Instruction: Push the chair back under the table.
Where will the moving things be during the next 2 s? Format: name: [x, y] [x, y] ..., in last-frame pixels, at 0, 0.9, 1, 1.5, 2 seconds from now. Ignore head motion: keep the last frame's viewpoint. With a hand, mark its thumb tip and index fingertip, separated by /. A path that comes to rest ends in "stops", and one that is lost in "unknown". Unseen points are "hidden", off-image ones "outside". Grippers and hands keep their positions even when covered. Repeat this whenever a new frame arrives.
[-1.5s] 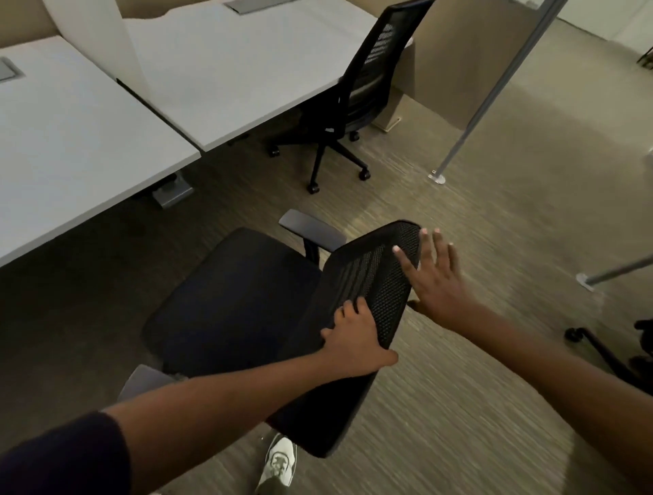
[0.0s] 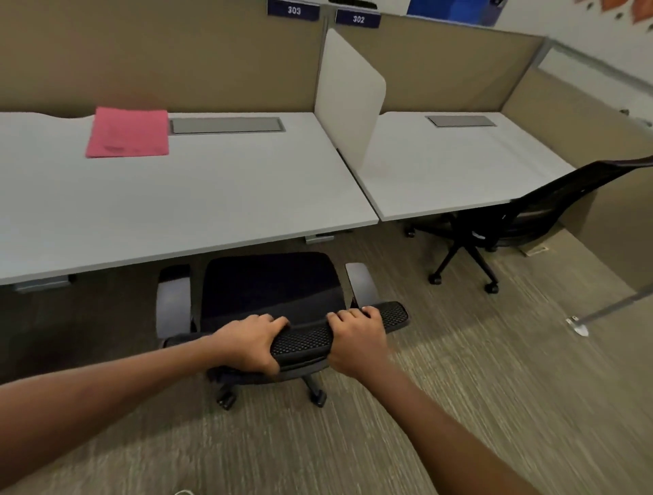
black mesh-back office chair: [278, 325] [227, 282] [223, 278] [200, 253] [193, 249]
left hand: [279, 370]/[288, 321] [216, 275]/[214, 256] [211, 271]/[210, 252] [188, 248]/[186, 235] [198, 234]/[185, 221]
right hand: [329, 347]/[333, 320] [258, 265]/[261, 248] [251, 262]/[257, 245] [214, 241]/[235, 223] [201, 225]/[228, 220]

